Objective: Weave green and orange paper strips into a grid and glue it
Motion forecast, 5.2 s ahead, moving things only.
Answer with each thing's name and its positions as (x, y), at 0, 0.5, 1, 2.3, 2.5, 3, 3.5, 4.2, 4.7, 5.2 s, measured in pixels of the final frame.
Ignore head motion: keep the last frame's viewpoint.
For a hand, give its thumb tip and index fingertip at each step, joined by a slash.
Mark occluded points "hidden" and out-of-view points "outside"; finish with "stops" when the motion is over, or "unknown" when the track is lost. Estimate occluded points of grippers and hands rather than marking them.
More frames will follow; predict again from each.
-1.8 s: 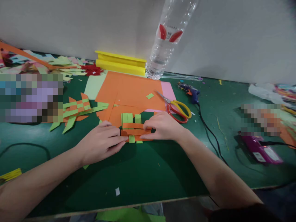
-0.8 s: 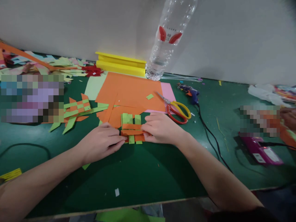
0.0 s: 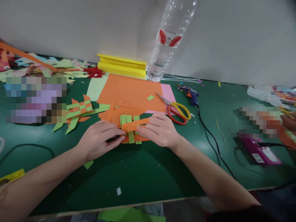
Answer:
left hand: (123, 135)/(123, 137) (125, 138)/(126, 129) (119, 124)/(122, 121) (111, 124)/(109, 131) (111, 125)/(108, 130) (112, 125)/(107, 130) (113, 129)/(108, 133) (115, 129)/(109, 134) (119, 129)/(114, 134) (123, 131)/(115, 135)
right hand: (139, 129)/(140, 130) (136, 132)/(138, 134) (127, 129)/(129, 130) (129, 133)/(126, 121) (128, 137)/(124, 121) (122, 146)/(121, 119) stops

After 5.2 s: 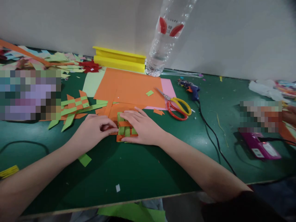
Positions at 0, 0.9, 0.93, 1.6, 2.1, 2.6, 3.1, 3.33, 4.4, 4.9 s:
left hand: (121, 128)/(113, 132) (115, 133)/(112, 130) (115, 132)/(112, 129) (115, 129)/(111, 127) (115, 131)/(111, 129) (114, 134)/(111, 131) (113, 133)/(110, 131) (114, 133)/(111, 131) (118, 131)/(114, 130) (118, 132)/(113, 132)

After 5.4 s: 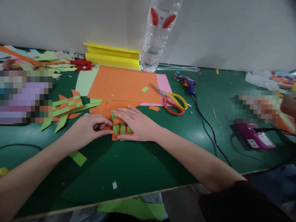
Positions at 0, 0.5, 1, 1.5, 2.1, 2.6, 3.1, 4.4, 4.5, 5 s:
left hand: (114, 129)/(110, 129) (108, 122)/(105, 122) (110, 127)/(108, 127) (113, 127)/(110, 129) (118, 137)/(124, 132) (120, 139)/(125, 133) (121, 141)/(126, 133) (119, 136)/(123, 133) stops
right hand: (117, 139)/(112, 116) (117, 140)/(113, 115) (117, 140)/(113, 115) (117, 139)/(112, 116) (119, 137)/(113, 116) (124, 117)/(121, 110) (131, 135)/(133, 128) (129, 133)/(132, 125) (129, 133)/(132, 125) (129, 133)/(132, 128)

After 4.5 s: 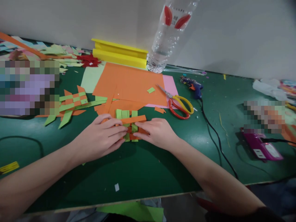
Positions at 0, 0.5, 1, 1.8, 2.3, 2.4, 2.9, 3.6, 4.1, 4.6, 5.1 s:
left hand: (124, 137)/(128, 134) (124, 137)/(128, 134) (124, 136)/(128, 133) (125, 141)/(132, 133) (124, 143)/(134, 133) (123, 139)/(132, 132) (116, 124)/(112, 128) (120, 130)/(118, 130) (122, 133)/(122, 132) (121, 132)/(123, 132) (119, 132)/(123, 133)

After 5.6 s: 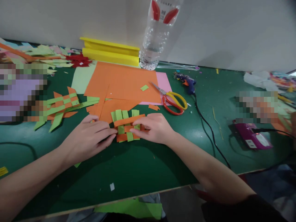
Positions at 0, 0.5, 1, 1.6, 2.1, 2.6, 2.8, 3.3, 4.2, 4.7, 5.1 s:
left hand: (113, 134)/(115, 135) (118, 141)/(111, 131) (120, 143)/(111, 131) (117, 140)/(112, 131) (119, 143)/(113, 130) (117, 140)/(113, 131) (116, 138)/(114, 130) (113, 134)/(112, 132) stops
right hand: (130, 130)/(135, 127) (134, 143)/(145, 132) (133, 145)/(142, 131) (132, 144)/(141, 130) (132, 145)/(129, 127) (129, 145)/(121, 122) (128, 144)/(122, 122) (131, 144)/(123, 119) (126, 141)/(118, 120) stops

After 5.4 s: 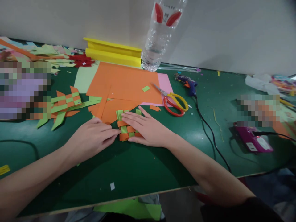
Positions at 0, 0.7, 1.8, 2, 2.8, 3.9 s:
left hand: (117, 133)/(118, 135) (117, 137)/(118, 136) (117, 142)/(113, 139) (116, 141)/(113, 138) (116, 136)/(112, 137) (113, 126)/(122, 126)
right hand: (128, 141)/(121, 120) (132, 142)/(128, 121) (138, 126)/(137, 121) (138, 124)/(137, 122) (137, 116)/(133, 120) (128, 118)/(120, 121)

